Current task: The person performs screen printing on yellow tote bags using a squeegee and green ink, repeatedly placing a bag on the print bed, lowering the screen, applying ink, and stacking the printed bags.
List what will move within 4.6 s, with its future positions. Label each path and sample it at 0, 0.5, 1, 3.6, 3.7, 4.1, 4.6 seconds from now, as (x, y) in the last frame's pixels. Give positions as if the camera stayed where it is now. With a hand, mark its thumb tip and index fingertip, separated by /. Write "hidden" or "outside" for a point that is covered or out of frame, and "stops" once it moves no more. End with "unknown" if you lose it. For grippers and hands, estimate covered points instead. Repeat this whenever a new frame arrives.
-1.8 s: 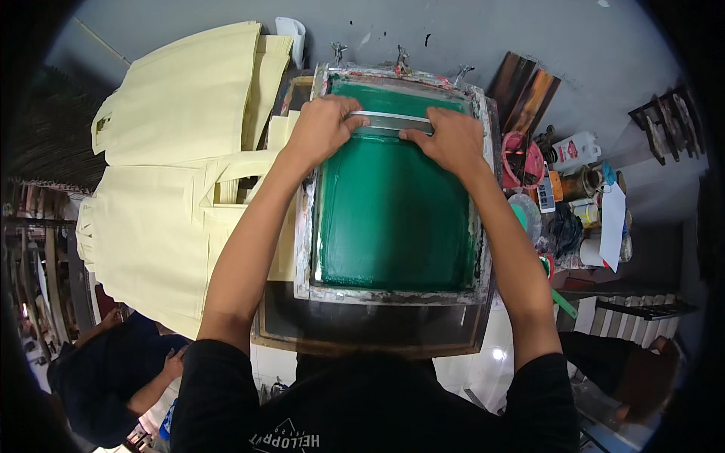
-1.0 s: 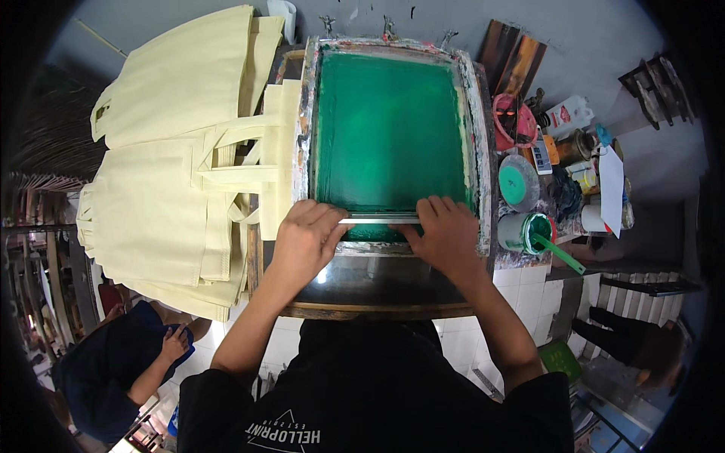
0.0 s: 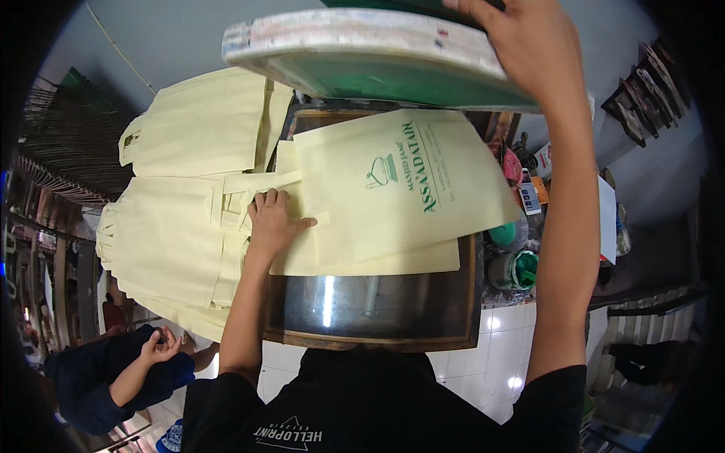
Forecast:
squeegee with metal handle: (408, 3) hidden hidden (392, 27) (400, 50) (379, 256) (377, 164)
green printing screen frame: (379, 62) (410, 42) (418, 48) (411, 77) (390, 115) (384, 194) (386, 196)
yellow tote bag: (399, 181) (385, 188) (174, 223) hidden hidden hidden hidden
yellow tote bag: (385, 263) (385, 263) (385, 263) (376, 203) (289, 199) stops
left hand: (312, 221)/(287, 199) (287, 204)/(280, 204) (282, 186)/(272, 163) (457, 159)/(436, 127) (438, 173)/(423, 143) (368, 295)/(375, 302) (369, 300)/(374, 310)
right hand: outside/(481, 5) outside outside (450, 38)/(465, 40) (449, 70)/(464, 68) (408, 263)/(419, 254) (397, 172)/(409, 163)

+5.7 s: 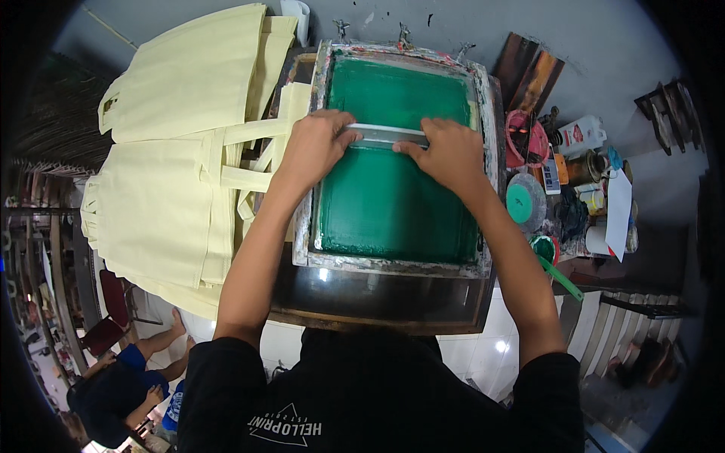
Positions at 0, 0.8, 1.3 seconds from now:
squeegee with metal handle: (383, 135) (386, 243) outside
green printing screen frame: (397, 162) (403, 156) (398, 74)
yellow tote bag: (290, 130) (290, 130) (389, 171)
left hand: (358, 135)/(351, 123) (336, 267)/(305, 216) (300, 183)/(277, 152)
right hand: (397, 148)/(430, 137) (424, 259)/(422, 245) (549, 40)/(555, 26)

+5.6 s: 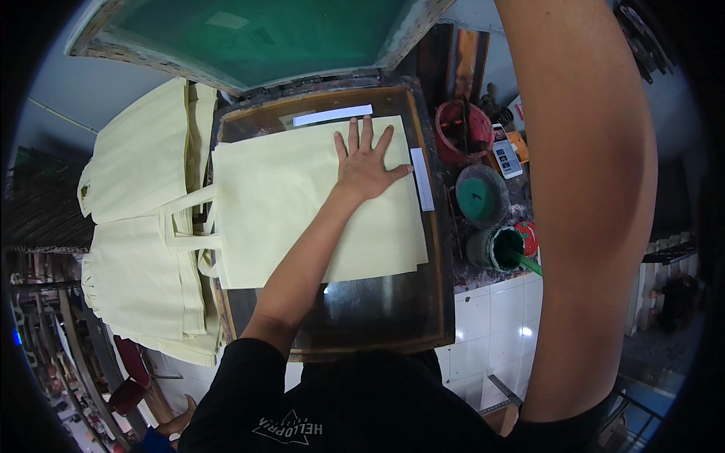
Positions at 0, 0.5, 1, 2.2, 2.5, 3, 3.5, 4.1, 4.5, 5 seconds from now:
squeegee with metal handle: hidden hidden hidden (314, 283) (307, 156) (305, 108) (302, 162) (317, 274) (296, 269) hidden
green printing screen frame: hidden hidden hidden (310, 195) (314, 196) (312, 194) (312, 194) (312, 194) (304, 184) (268, 57)
yellow tote bag: (321, 204) (323, 198) (322, 196) (228, 215) (228, 215) (228, 215) (228, 215) (228, 215) (228, 215) (313, 201)
left hand: (411, 169)/(387, 127) (414, 166)/(382, 122) (416, 163)/(381, 117) (319, 306)/(326, 312) (319, 310)/(325, 313) (299, 253)/(306, 241) (278, 169)/(273, 161) (293, 297)/(278, 268) (260, 304)/(176, 256) (247, 240)/(230, 224)

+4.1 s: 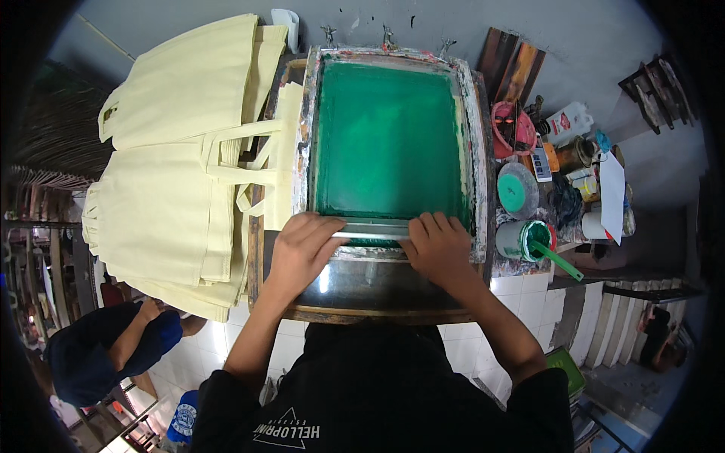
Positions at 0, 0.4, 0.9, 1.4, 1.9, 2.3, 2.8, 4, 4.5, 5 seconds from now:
squeegee with metal handle: (374, 229) (387, 208) hidden hidden hidden hidden hidden (375, 191) (374, 68) (376, 106)
green printing screen frame: (391, 147) (394, 134) (395, 11) outside outside outside outside (387, 150) stops
yellow tote bag: (283, 156) (283, 156) (382, 158) (229, 172) (71, 262) (71, 262) hidden hidden hidden hidden
yellow tote bag: hidden hidden hidden (400, 163) (380, 160) (385, 162) (377, 158) (283, 156) stops
left hand: (344, 249)/(337, 216) (323, 246)/(236, 177) (292, 189)/(275, 169) (135, 179)/(124, 173) (454, 148)/(436, 109) (464, 148)/(442, 106) (470, 139)/(441, 95) (377, 268)/(380, 277) (374, 275)/(387, 273) (353, 108)/(344, 97)
right hand: (400, 236)/(420, 233) (456, 216)/(459, 206) outside unknown

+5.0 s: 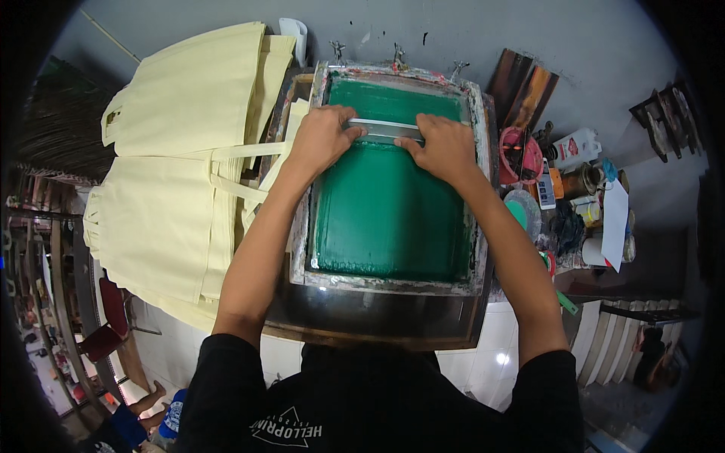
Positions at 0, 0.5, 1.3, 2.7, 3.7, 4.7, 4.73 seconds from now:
squeegee with metal handle: (384, 130) (374, 229) (407, 169) hidden hidden hidden hidden
green printing screen frame: (392, 183) (392, 183) (409, 177) outside outside (444, 13) (433, 11)
yellow tote bag: (288, 147) (288, 147) (288, 147) (137, 241) (81, 332) stops
yellow tote bag: (187, 93) (187, 93) (187, 93) (187, 93) (182, 90) (310, 193) (326, 194)
left hand: (361, 131)/(352, 118) (351, 233)/(342, 223) (277, 248)/(215, 176) (85, 257)/(77, 245) (220, 136)/(220, 115) (384, 267)/(400, 233) (394, 269)/(411, 235)
right hand: (401, 142)/(424, 132) (395, 238)/(420, 228) (485, 196)/(504, 184) unknown

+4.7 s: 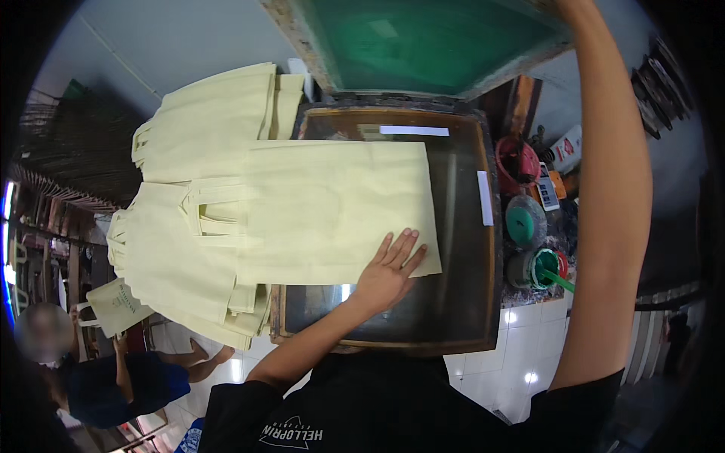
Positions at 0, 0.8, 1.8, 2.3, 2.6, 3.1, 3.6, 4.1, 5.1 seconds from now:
squeegee with metal handle: hidden hidden hidden hidden hidden (418, 44) (395, 236) (390, 196) (390, 143)
green printing screen frame: (419, 41) (410, 36) (408, 41) (404, 45) (405, 67) (407, 121) (401, 196) stops
yellow tote bag: (342, 212) (372, 211) (380, 208) (383, 207) (357, 205) (292, 200) stops
left hand: (410, 280)/(423, 245) (344, 151)/(348, 141) (473, 192)/(462, 155) (479, 190)/(456, 148) unknown

